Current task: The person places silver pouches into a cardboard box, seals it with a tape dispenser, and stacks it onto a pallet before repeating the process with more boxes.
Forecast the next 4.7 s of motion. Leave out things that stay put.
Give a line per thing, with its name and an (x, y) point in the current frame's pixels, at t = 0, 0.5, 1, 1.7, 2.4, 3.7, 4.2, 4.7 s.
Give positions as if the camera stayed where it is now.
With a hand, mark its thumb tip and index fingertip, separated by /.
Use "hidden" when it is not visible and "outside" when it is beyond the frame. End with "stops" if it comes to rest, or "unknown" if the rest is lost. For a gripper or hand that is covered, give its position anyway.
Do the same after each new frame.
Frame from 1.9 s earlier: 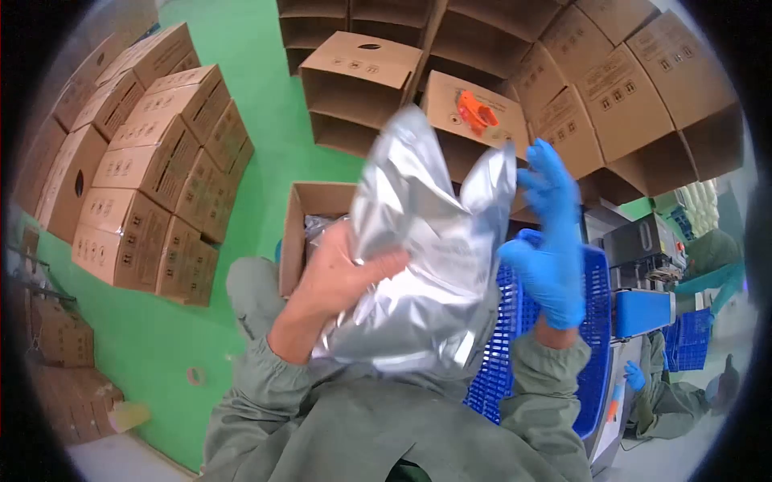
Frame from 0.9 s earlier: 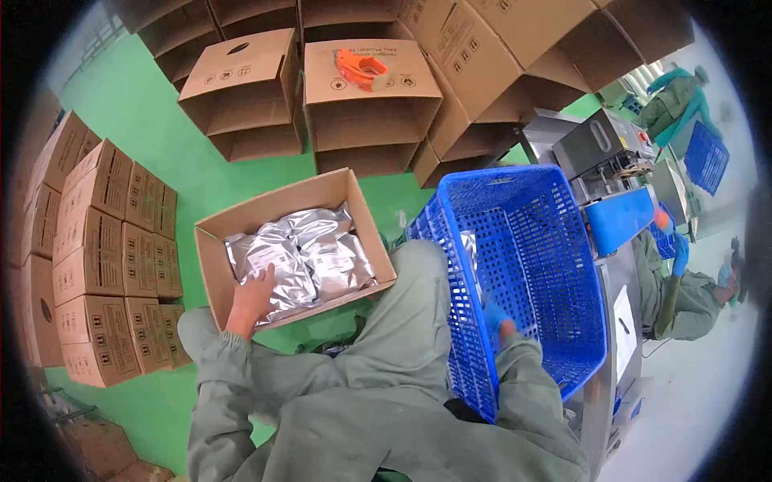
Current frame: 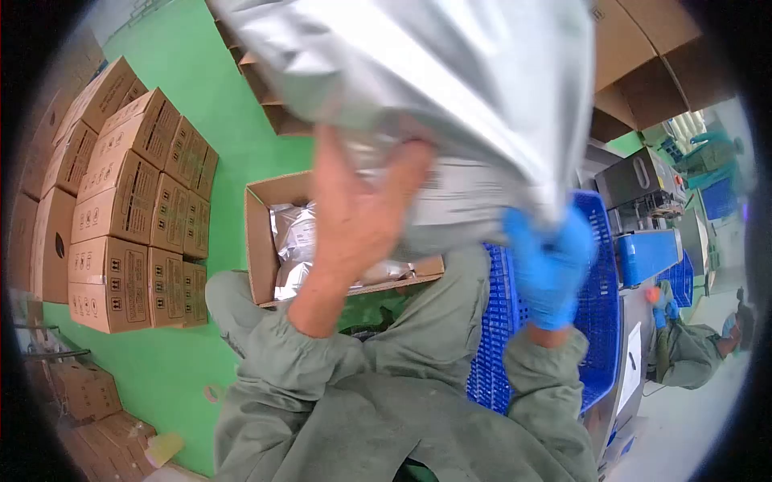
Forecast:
silver foil pouch: (440, 108) (372, 229) (373, 232) (373, 232) (373, 232) hidden hidden hidden
cardboard box with pouches: (302, 241) (302, 241) (315, 210) (329, 185) (322, 186) (314, 217) (309, 218) (308, 208)
orange tape dispenser: (431, 68) (431, 68) (431, 68) (431, 68) (431, 68) (371, 228) (309, 209) (304, 209)
left hand: (421, 147)/(374, 107) (368, 268)/(381, 210) (256, 250)/(233, 236) (328, 251)/(357, 231) (299, 219)/(286, 191) (336, 219)/(350, 220) (230, 182)/(232, 186) (272, 191)/(280, 207)
right hand: (509, 217)/(522, 206) (463, 250)/(466, 237) (410, 236)/(428, 236) (368, 219)/(369, 224) (347, 197)/(354, 170) (382, 246)/(365, 204) (320, 221)/(299, 193) (310, 215)/(295, 196)

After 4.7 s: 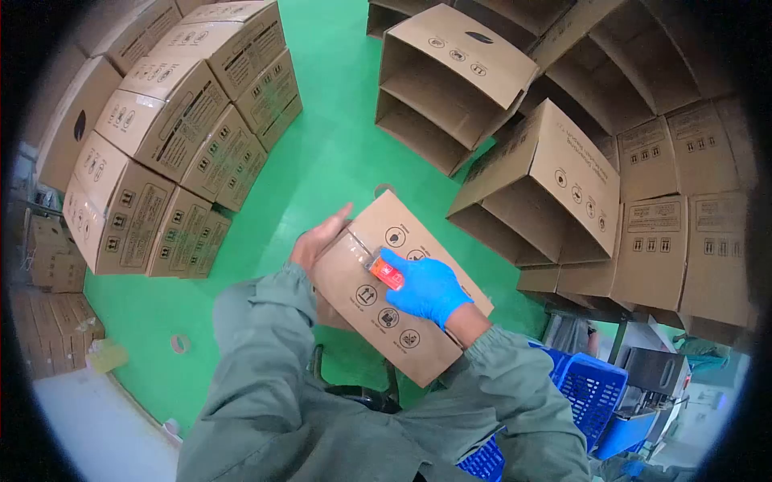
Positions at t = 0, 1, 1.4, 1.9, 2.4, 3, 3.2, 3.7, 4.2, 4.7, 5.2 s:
cardboard box with pouches: (401, 287) (406, 299) (406, 293) (392, 240) (391, 229) (383, 229) (376, 228) (382, 261) (347, 202) (186, 17) (186, 17)
orange tape dispenser: (388, 272) (464, 350) (460, 348) (427, 341) (412, 324) (585, 178) stops
left hand: (355, 212)/(351, 227) (395, 296)/(379, 251) (435, 377)/(433, 324) (391, 331)/(398, 270) (424, 313)/(414, 266) (412, 318)/(412, 272) (416, 309)/(403, 266) (325, 189)/(318, 197) (244, 129)/(258, 141) (305, 151)/(313, 128) (355, 154)/(340, 134)
right hand: (396, 292)/(387, 254) (465, 372)/(463, 335) (464, 370)/(461, 332) (425, 351)/(427, 320) (413, 336)/(417, 327) (576, 193)/(587, 168) (471, 238)/(489, 220) (466, 297)/(450, 280) (429, 228)/(402, 217) (377, 84)/(351, 82) (497, 85)/(498, 67)

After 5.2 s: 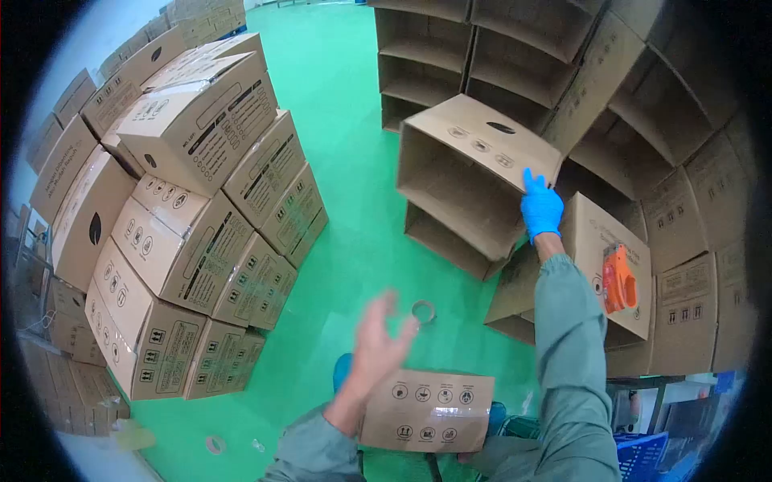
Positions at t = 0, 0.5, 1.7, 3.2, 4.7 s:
cardboard box with pouches: (199, 123) (199, 123) (199, 123) (180, 129) (49, 209)
empty open cardboard box: (476, 175) (454, 406) (459, 417) hidden hidden
left hand: (402, 318)/(382, 293) (340, 405)/(346, 388) (195, 426)/(196, 416) (99, 136)/(101, 136) (27, 236)/(36, 229)
right hand: (530, 194)/(529, 172) (551, 388)/(560, 376) outside/(484, 481) (267, 72)/(261, 90) (49, 168)/(58, 173)

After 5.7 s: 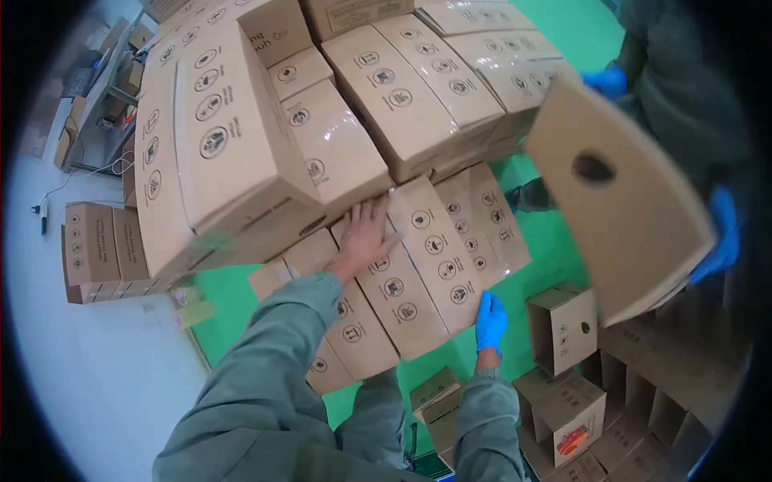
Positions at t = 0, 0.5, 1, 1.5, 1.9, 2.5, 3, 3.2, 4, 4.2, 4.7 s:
sealed cardboard box: (410, 268) (440, 302) (485, 282) (342, 31) (330, 50) (345, 67) stops
sealed cardboard box: (332, 319) (332, 319) (332, 319) (332, 319) (332, 319) (331, 311) (343, 336) (344, 348) hidden hidden outside
left hand: (392, 244)/(380, 209) (430, 254)/(405, 238) (530, 310)/(514, 204) (201, 111)/(195, 62) (147, 203)/(172, 185) (258, 272)/(262, 273) (288, 292)/(303, 298) (278, 305)/(283, 311) unknown
right hand: (488, 300)/(498, 297) (470, 339)/(457, 327) (487, 330)/(469, 317) (454, 159)/(463, 154) (442, 108)/(472, 105) (414, 354)/(409, 346) (429, 346)/(418, 339) (433, 359)/(419, 349) unknown

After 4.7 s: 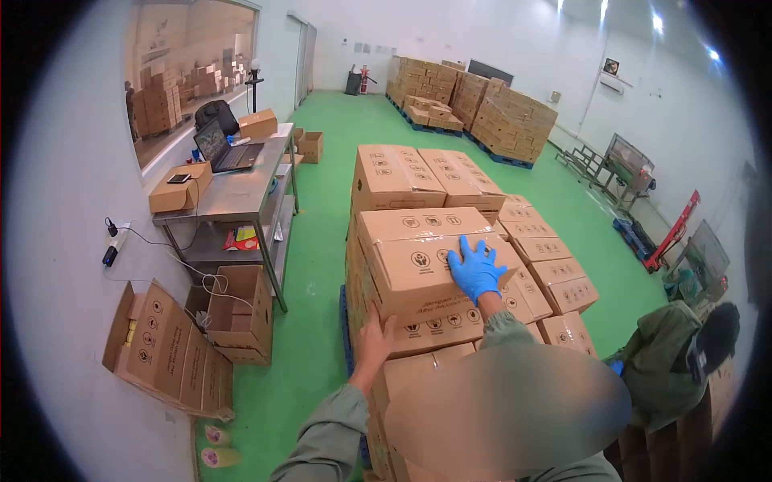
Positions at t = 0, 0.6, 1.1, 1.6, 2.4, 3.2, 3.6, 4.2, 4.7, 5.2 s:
sealed cardboard box: (434, 259) (442, 248) (446, 273) (446, 273) (446, 273) (446, 273) (440, 230) stops
sealed cardboard box: hidden hidden outside outside outside (467, 327) (462, 322) (463, 320) (461, 317) (468, 317)
left hand: (394, 317)/(373, 302) (396, 300)/(379, 286) (361, 472)/(366, 471) outside outside (405, 378)/(391, 364) (437, 396)/(392, 360) (433, 392)/(393, 357) (422, 386)/(387, 357) (410, 387)/(387, 366)
right hand: (451, 256)/(465, 240) (455, 244)/(458, 230) outside outside outside (533, 305)/(543, 291) (509, 243)/(519, 238) (511, 242)/(517, 235) (539, 297)/(528, 298) outside/(502, 481)

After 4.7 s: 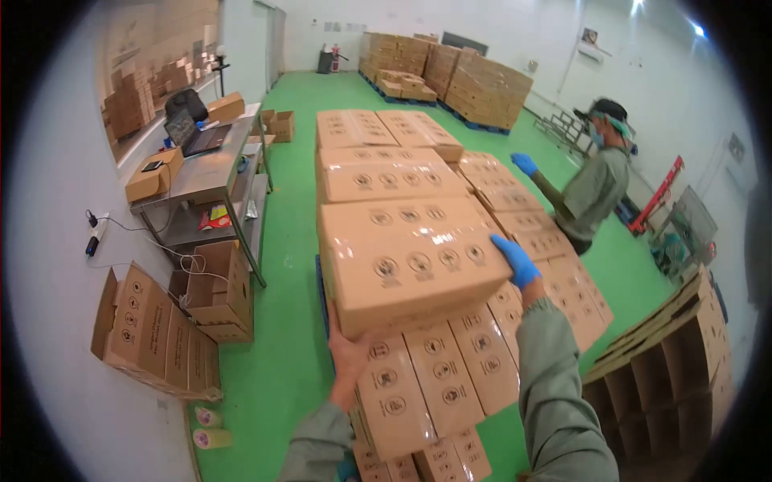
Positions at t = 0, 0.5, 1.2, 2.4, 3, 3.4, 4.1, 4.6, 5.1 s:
sealed cardboard box: (456, 458) (456, 458) (456, 458) outside (450, 358) (438, 349) (474, 377) stops
sealed cardboard box: (388, 468) (388, 468) (388, 468) (388, 468) (388, 468) (388, 468) (393, 463) (394, 477) outside
left hand: (376, 331)/(338, 302) (367, 335)/(342, 314) (396, 457)/(397, 445) outside/(474, 481) (357, 424)/(350, 396) (355, 393)/(364, 379) (374, 441)/(363, 434) (363, 459)/(356, 464) (390, 466)/(374, 475)
right hand: (496, 237)/(486, 240) (479, 446)/(477, 440) outside outside (577, 367)/(558, 352) (557, 369)/(550, 355) outside outside outside

